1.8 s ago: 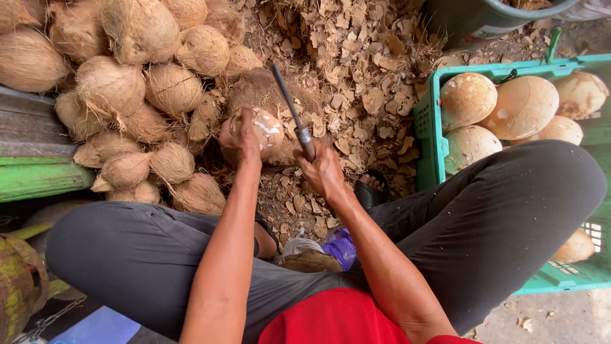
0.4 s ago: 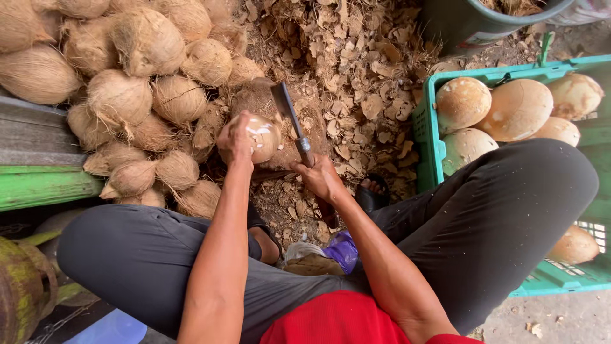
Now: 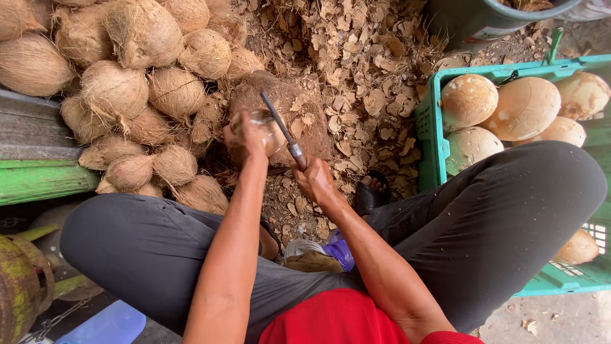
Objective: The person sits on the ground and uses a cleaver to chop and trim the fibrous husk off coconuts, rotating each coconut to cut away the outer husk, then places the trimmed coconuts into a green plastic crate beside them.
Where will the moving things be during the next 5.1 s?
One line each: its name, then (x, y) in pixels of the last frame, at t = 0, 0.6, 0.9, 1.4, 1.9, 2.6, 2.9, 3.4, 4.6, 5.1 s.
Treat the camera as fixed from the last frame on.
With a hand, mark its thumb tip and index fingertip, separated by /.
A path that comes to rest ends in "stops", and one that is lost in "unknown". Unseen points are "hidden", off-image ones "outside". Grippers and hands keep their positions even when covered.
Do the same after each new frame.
steel cleaver with wooden handle: (289, 140) (295, 136) (313, 111) (302, 130) (279, 139) (301, 127) (301, 139) (294, 137) (302, 138) (312, 123)
left hand: (242, 108)/(239, 125) (248, 109)/(236, 123) (254, 109)/(237, 122) (236, 111)/(230, 125) (232, 109)/(229, 130) (255, 104)/(237, 106) (248, 101)/(233, 109) (249, 100)/(246, 107) (255, 108)/(249, 111) (243, 103)/(248, 116)
right hand: (292, 159)/(302, 171) (299, 165)/(308, 173) (300, 150)/(309, 165) (303, 164)/(306, 165) (288, 163)/(295, 172) (299, 154)/(309, 166) (303, 169)/(305, 175) (298, 165)/(298, 172) (296, 164)/(299, 167) (298, 154)/(306, 169)

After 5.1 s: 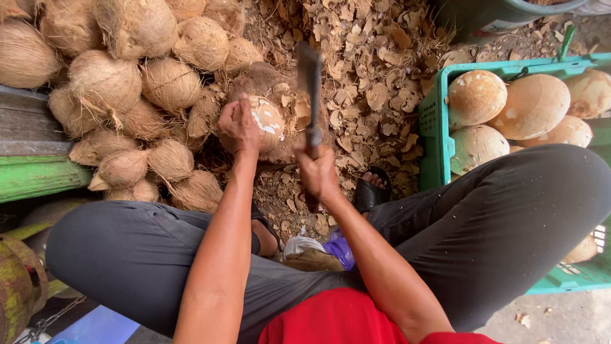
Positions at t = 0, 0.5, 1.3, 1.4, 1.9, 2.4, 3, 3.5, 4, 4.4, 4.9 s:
steel cleaver with wooden handle: (312, 117) (294, 127) (297, 130) (294, 130) (295, 133) (297, 129) (297, 129) (294, 135) (292, 138) (338, 92) (300, 107)
left hand: (241, 95)/(246, 108) (256, 105)/(234, 97) (256, 98)/(247, 101) (253, 96)/(249, 103) (254, 104)/(248, 104) (260, 99)/(243, 97) (259, 104)/(245, 102) (261, 105)/(246, 102) (239, 94)/(233, 87) (258, 103)/(240, 98) (247, 96)/(249, 101)
right hand: (297, 148)/(306, 164) (291, 157)/(301, 169) (296, 161)/(297, 168) (296, 159)/(299, 165) (303, 164)/(307, 169) (294, 163)/(293, 168) (293, 162)/(292, 165) (290, 162)/(292, 171) (301, 163)/(305, 164) (326, 125)/(331, 136) (289, 141)/(306, 154)

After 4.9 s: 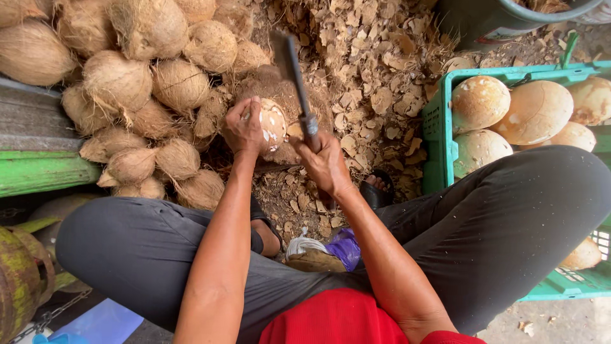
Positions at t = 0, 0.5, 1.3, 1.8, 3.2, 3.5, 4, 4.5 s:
steel cleaver with wooden handle: (305, 110) (311, 108) (305, 113) (300, 111) (298, 139) (304, 132) (298, 136) (291, 134)
left hand: (254, 98)/(255, 103) (256, 99)/(256, 105) (255, 102)/(257, 107) (255, 105)/(257, 109) (247, 104)/(244, 113) (252, 104)/(225, 103) (243, 103)/(241, 109) (250, 103)/(251, 108)
right hand: (294, 142)/(311, 156) (295, 140)/(308, 157) (293, 145)/(305, 163) (295, 148)/(308, 162) (303, 169)/(304, 178) (302, 163)/(309, 170) (308, 168)/(306, 171) (295, 159)/(305, 170)

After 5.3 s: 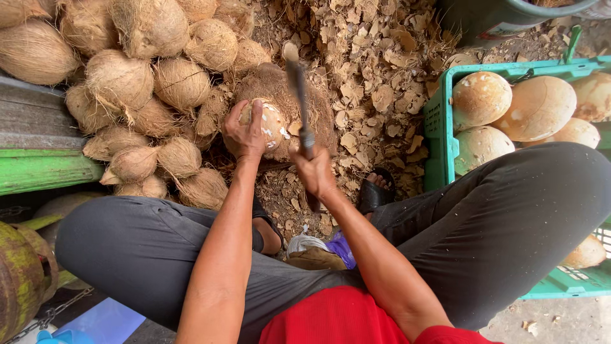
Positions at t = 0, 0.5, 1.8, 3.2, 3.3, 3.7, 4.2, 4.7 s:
steel cleaver with wooden handle: (304, 122) (312, 109) (307, 122) (306, 136) (306, 133) (328, 107) (304, 126) (290, 134)
left hand: (259, 104)/(248, 104) (262, 107)/(249, 104) (259, 103)/(247, 111) (253, 100)/(250, 105) (247, 105)/(243, 110) (257, 110)/(251, 105) (255, 109)/(244, 101) (246, 100)/(244, 107)
right hand: (292, 147)/(303, 161) (298, 147)/(304, 158) (300, 148)/(312, 162) (310, 166)/(315, 173) (310, 167)/(314, 169) (319, 138)/(325, 142) (302, 156)/(310, 149) (290, 158)/(300, 169)

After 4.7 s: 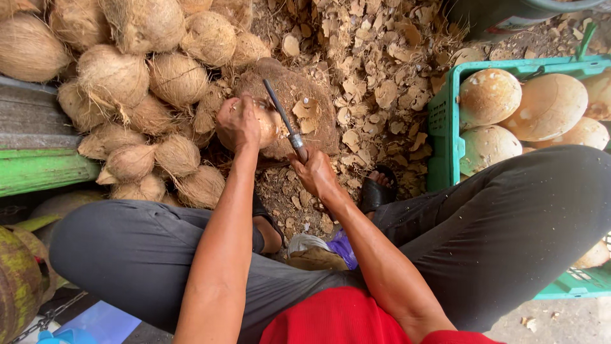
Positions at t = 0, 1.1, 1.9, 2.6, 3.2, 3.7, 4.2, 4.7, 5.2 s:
steel cleaver with wooden handle: (290, 131) (310, 111) (296, 132) (291, 134) (306, 124) (301, 112) (291, 123) (292, 128) (294, 130)
left hand: (244, 95)/(243, 102) (258, 101)/(229, 102) (249, 97)/(247, 113) (246, 100)/(248, 111) (255, 115)/(247, 100) (239, 97)/(240, 111) (237, 103)/(241, 110) (236, 99)/(225, 115) (263, 95)/(234, 103)
right hand: (290, 155)/(301, 166) (306, 140)/(320, 154) (298, 160)/(303, 170) (296, 161)/(302, 170) (325, 144)/(323, 153) (299, 143)/(312, 156) (295, 154)/(300, 165) (297, 158)/(300, 166) (289, 160)/(298, 167)

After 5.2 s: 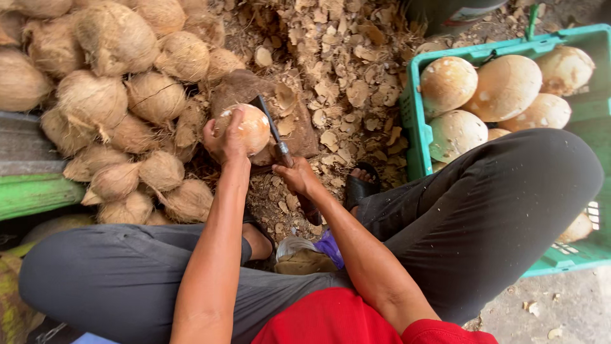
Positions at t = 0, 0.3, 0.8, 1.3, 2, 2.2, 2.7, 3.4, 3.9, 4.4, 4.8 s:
steel cleaver with wooden handle: (277, 139) (269, 131) (258, 140) (280, 136) (303, 132) (315, 121) (321, 117) (283, 131) (283, 120) (331, 83) (293, 121)
smooth pale trimmed coconut: (243, 130) (315, 86) hidden hidden hidden hidden hidden hidden hidden hidden hidden
hairy brown coconut: (189, 201) (189, 201) (189, 201) (189, 201) (189, 201) (189, 201) (202, 204) (126, 197) (7, 186) (214, 114) (248, 125)
left hand: (241, 107)/(215, 118) (321, 65)/(292, 61) (462, 160)/(474, 139) (380, 117)/(377, 93) (120, 219)/(118, 218) (177, 234)/(162, 247) (222, 179)/(191, 203) (194, 238)/(175, 239) (31, 170)/outside (250, 119)/(214, 80) (238, 95)/(228, 99)
right hand: (275, 168)/(285, 174) (270, 171)/(280, 176) (250, 164)/(263, 174) (273, 162)/(286, 170) (299, 164)/(306, 170) (321, 156)/(320, 162) (326, 160)/(323, 162) (293, 159)/(301, 159) (291, 150)/(293, 152) (327, 123)/(333, 125) (289, 151)/(299, 137)

